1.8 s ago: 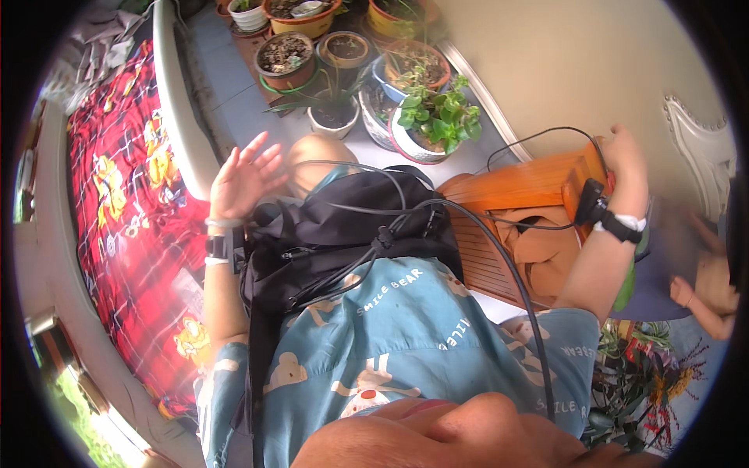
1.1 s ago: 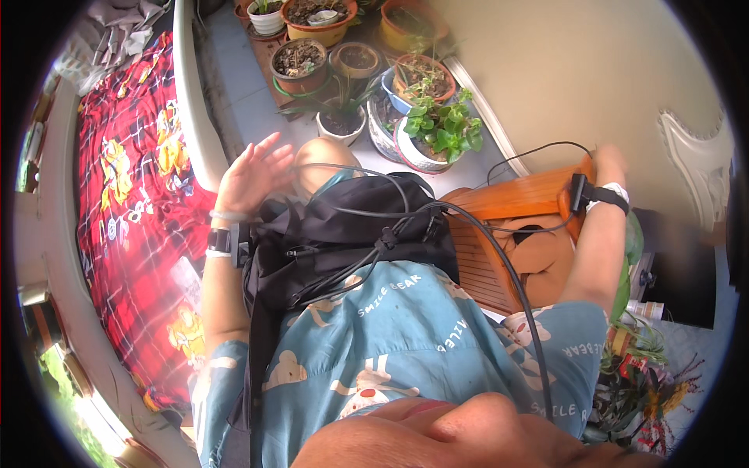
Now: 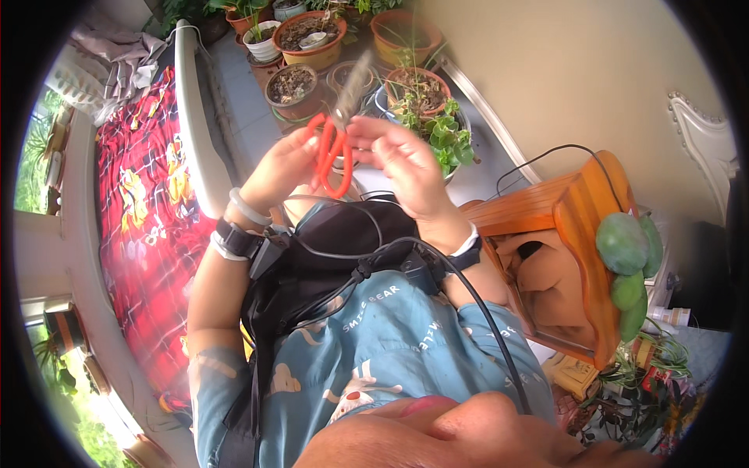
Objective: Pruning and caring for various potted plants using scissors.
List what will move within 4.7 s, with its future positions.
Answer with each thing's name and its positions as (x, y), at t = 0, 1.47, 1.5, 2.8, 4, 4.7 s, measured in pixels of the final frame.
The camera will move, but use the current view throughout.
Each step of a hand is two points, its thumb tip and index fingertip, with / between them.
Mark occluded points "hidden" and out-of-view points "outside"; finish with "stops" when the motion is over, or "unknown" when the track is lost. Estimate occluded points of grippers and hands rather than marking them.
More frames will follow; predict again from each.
red-handled scissors: (338, 131) (456, 197) (455, 197) (439, 197) (436, 189) (441, 161)
left hand: (321, 139)/(336, 129) (418, 143)/(413, 133) (418, 142)/(413, 133) (402, 108)/(405, 103) (397, 110)/(407, 107) (414, 99)/(423, 99)
right hand: (373, 146)/(357, 127) (460, 213)/(439, 208) (458, 213)/(437, 208) (441, 205)/(423, 212) (442, 195)/(421, 206) (477, 144)/(425, 168)

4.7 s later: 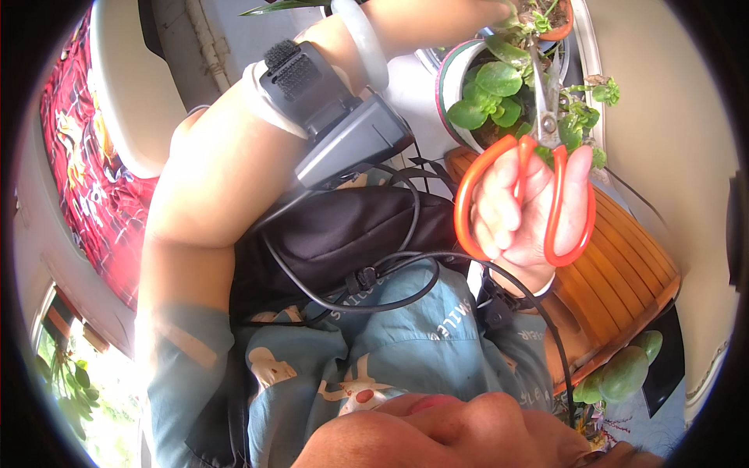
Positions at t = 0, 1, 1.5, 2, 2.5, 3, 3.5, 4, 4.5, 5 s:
red-handled scissors: (536, 158) (532, 132) (534, 141) (547, 116) (521, 113) (537, 131) (523, 165) (504, 153) (528, 131) (526, 128)
left hand: (536, 16)/(545, 17) (490, 2)/outside outside (468, 0)/outside (543, 35)/(570, 19) (533, 19)/(546, 2) (521, 50)/(524, 41) (487, 39)/(502, 26) (497, 40)/(534, 36) (502, 41)/(537, 33)
right hand: (598, 157)/(509, 174) (572, 118)/(514, 138) (575, 128)/(517, 148) (576, 105)/(524, 116) (566, 100)/(511, 122) (578, 121)/(510, 134) (566, 156)/(497, 174) (554, 145)/(494, 172) (554, 119)/(525, 143) (553, 117)/(515, 142)

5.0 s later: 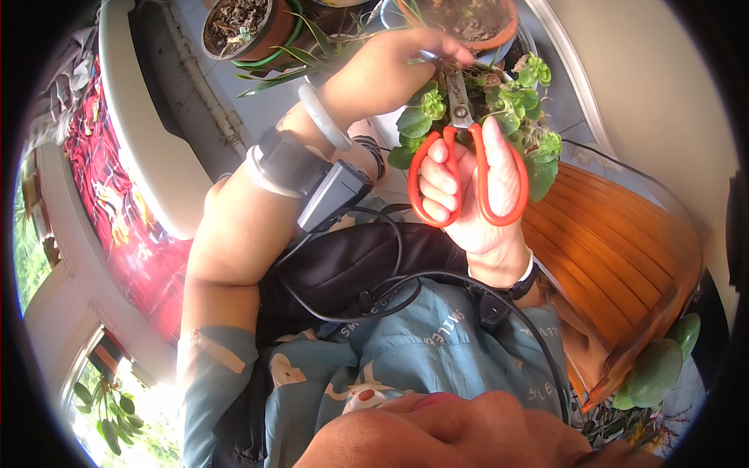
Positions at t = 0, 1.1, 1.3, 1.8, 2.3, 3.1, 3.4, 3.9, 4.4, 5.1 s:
red-handled scissors: (463, 140) (468, 167) (468, 168) (471, 169) (472, 147) (476, 149) (483, 168) (469, 174) (470, 176) (466, 196)
left hand: (434, 68)/(462, 48) (433, 56)/(427, 46) (432, 53)/(430, 47) (435, 36)/(436, 26) (441, 46)/(437, 40) (425, 27)/(420, 26) (447, 68)/(434, 62) (432, 56)/(439, 58) (430, 55)/(425, 48) (434, 55)/(438, 63)
right hand: (494, 120)/(450, 157) (489, 152)/(436, 187) (489, 153)/(437, 192) (493, 155)/(441, 192) (499, 127)/(441, 172) (510, 132)/(457, 173) (524, 155)/(458, 202) (500, 162)/(441, 200) (492, 164)/(444, 201) (484, 195)/(439, 223)

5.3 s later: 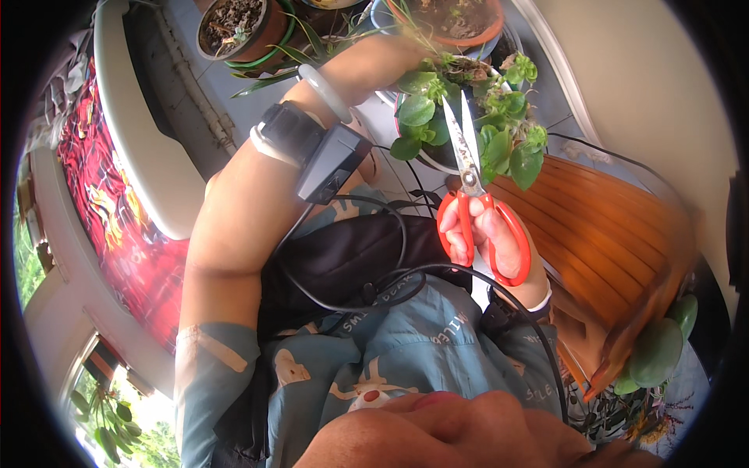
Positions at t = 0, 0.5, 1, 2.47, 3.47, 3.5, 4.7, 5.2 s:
red-handled scissors: (474, 197) (490, 206) (504, 212) (513, 222) (496, 218) (495, 217) (479, 193) (478, 174)
left hand: (417, 61)/(429, 60) (420, 57)/(423, 51) (419, 33)/(414, 23) (455, 39)/(456, 25) (478, 29)/(475, 21) (473, 28)/(470, 17) (444, 70)/(455, 79) (428, 108)/(433, 93)
right hand: (489, 207)/(448, 228) (529, 215)/(459, 230) (543, 229)/(468, 241) (538, 236)/(480, 234) (515, 227)/(470, 237) (515, 228)/(469, 237) (483, 198)/(459, 211) (492, 169)/(454, 201)

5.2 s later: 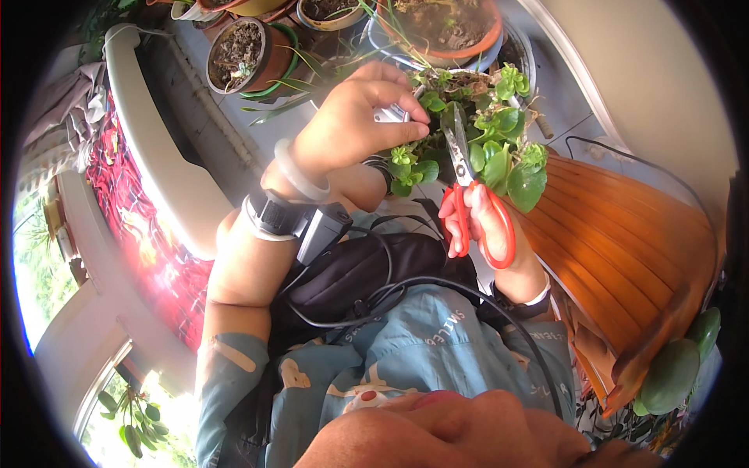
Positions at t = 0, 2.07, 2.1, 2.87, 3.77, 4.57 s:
red-handled scissors: (468, 190) (462, 181) (461, 181) (463, 188) (464, 187) (456, 175)
left hand: (414, 132)/(418, 117) (417, 114)/(407, 101) (418, 114)/(407, 102) (428, 98)/(421, 86) (423, 103)/(420, 69) (413, 93)/(420, 82)
right hand: (480, 184)/(448, 216) (489, 157)/(444, 200) (488, 156)/(443, 199) (493, 168)/(444, 211) (494, 170)/(445, 213) (484, 151)/(432, 201)

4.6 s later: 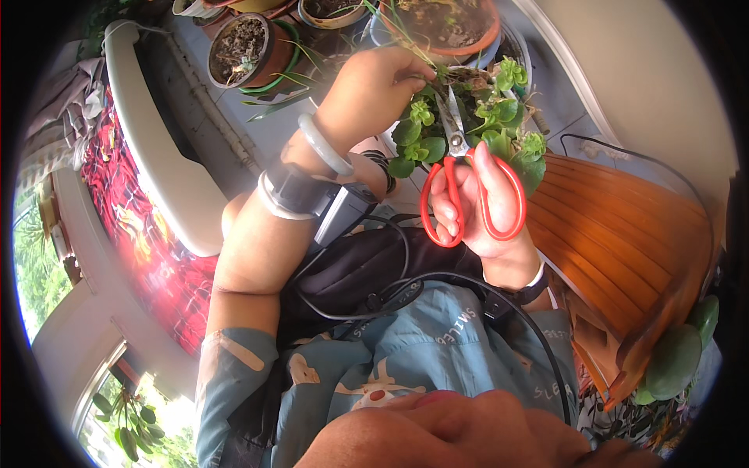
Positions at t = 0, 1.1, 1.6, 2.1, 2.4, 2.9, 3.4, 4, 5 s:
red-handled scissors: (463, 165) (455, 172) (473, 204) (471, 206) (465, 210) (482, 213) (546, 215) (561, 202) (562, 149)
left hand: (419, 85)/(426, 74) (390, 54)/(393, 45) (432, 89)/(439, 104) (398, 51)/(414, 54) (422, 73)/(439, 83) (438, 76)/(444, 68) (508, 88)/(516, 69) (439, 29)/(442, 22) (513, 64)/(518, 87)
right hand: (491, 142)/(440, 191) (484, 151)/(442, 200) (492, 200)/(461, 236) (496, 207)/(456, 237) (482, 222)/(452, 239) (487, 229)/(472, 239) (570, 255)/(528, 239) (574, 227)/(539, 221) (527, 156)/(572, 140)

